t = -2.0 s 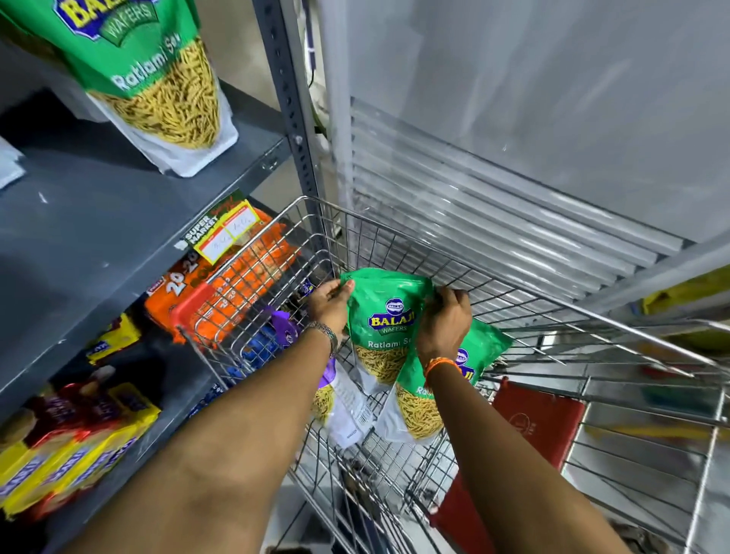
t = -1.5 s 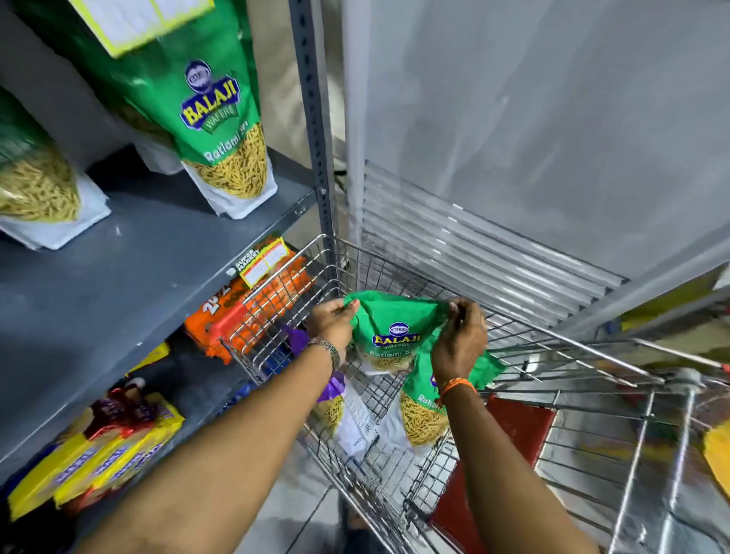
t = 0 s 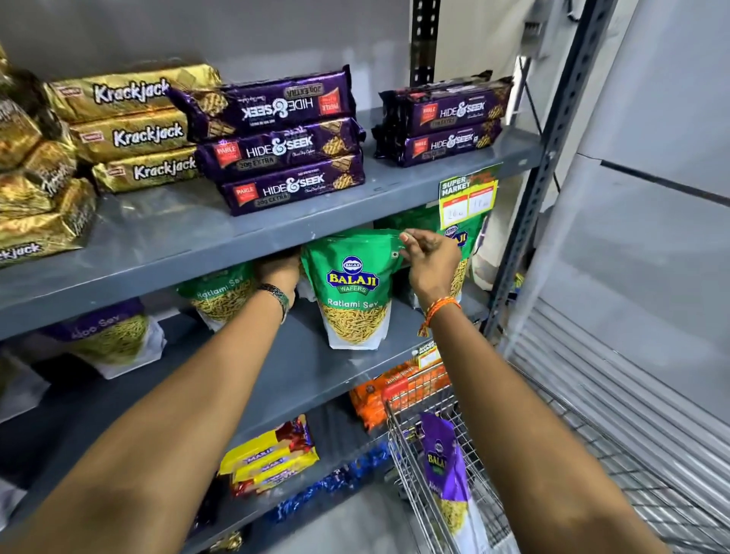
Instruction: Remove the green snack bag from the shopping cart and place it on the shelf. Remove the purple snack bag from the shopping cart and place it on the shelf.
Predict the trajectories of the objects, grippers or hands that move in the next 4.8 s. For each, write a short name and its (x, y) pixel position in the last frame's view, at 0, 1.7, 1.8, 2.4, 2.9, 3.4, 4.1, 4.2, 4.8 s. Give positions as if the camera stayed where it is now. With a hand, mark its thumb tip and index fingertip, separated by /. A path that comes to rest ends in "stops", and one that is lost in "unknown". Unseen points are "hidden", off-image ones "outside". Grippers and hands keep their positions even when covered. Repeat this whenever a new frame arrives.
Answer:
green Balaji Ratlami Sev bag: hidden (572, 547) (568, 546) (558, 449) (336, 328) (267, 320) (253, 328) stops
purple Balaji Aloo Sev bag: (449, 480) (449, 480) (449, 480) (449, 480) (449, 480) (449, 480) (449, 480) (449, 480) (455, 461)
left hand: (305, 244)/(295, 243) (560, 494)/(552, 506) (557, 491)/(548, 505) (520, 406)/(512, 418) (288, 311)/(299, 306) (218, 311)/(229, 312) (344, 398)/(345, 391) (383, 399)/(385, 393) (457, 425)/(465, 413)
right hand: (402, 239)/(399, 234) outside outside (539, 495)/(562, 467) (338, 371)/(363, 335) (280, 355)/(301, 318) (469, 456)/(492, 437) (467, 480)/(495, 464) (433, 509)/(476, 489)

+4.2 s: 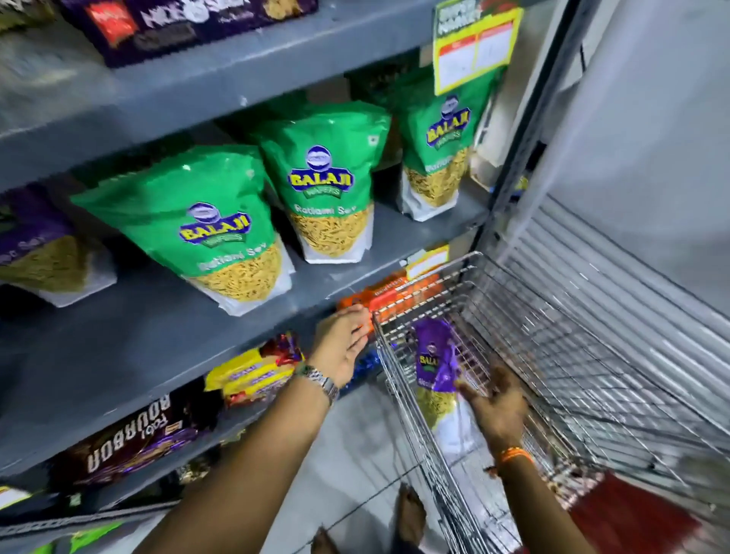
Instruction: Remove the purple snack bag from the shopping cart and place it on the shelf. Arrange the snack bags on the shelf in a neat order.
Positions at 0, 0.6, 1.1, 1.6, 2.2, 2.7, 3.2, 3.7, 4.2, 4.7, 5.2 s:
green Balaji Ratlami Sev bag: (211, 231) (211, 231) (211, 231) (211, 231) (211, 231) (211, 231) (211, 231) (211, 231) (211, 231) (211, 231) (247, 226)
purple Balaji Aloo Sev bag: (439, 386) (471, 344) (501, 349) (536, 338) (56, 431) outside outside outside outside outside outside
left hand: (366, 317)/(368, 310) (447, 335)/(456, 323) (448, 336)/(443, 316) (456, 296)/(460, 298) (104, 313)/(142, 314) outside outside (76, 393)/(30, 356) (76, 393)/(33, 353) (79, 392)/(5, 371) (83, 390)/(22, 363)
right hand: (455, 388)/(484, 371) (421, 409)/(463, 390) (469, 417)/(482, 396) (504, 409)/(493, 373) (259, 406)/(250, 356) (74, 374)/(53, 342) outside outside (8, 262)/outside (230, 315)/(272, 261) (247, 299)/(278, 252)

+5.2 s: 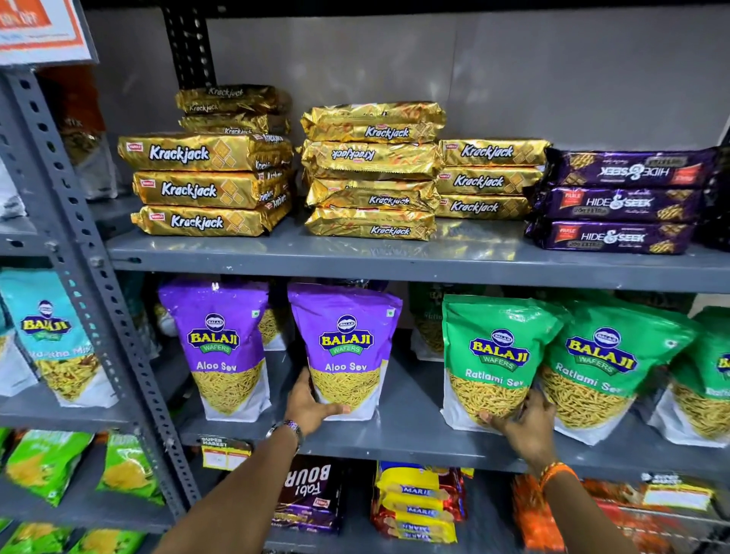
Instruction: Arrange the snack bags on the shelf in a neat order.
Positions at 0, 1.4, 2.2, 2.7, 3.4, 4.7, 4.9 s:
green Balaji Ratlami Sev bag: (493, 361) (464, 357) (461, 357) (461, 357) (461, 357) (469, 359) (467, 359)
purple Balaji Aloo Sev bag: (344, 348) (344, 351) (350, 348) (359, 341) stops
left hand: (349, 414)/(323, 374) (346, 415)/(318, 375) (350, 426)/(312, 383) (349, 442)/(323, 408) (425, 416)/(416, 380) (540, 306)/(513, 302) (524, 295)/(491, 284)
right hand: (479, 417)/(515, 394) (460, 411)/(488, 386) (567, 411)/(617, 405) (592, 421)/(599, 384) (604, 424)/(617, 383) (483, 408)/(490, 381) (488, 408)/(489, 383)

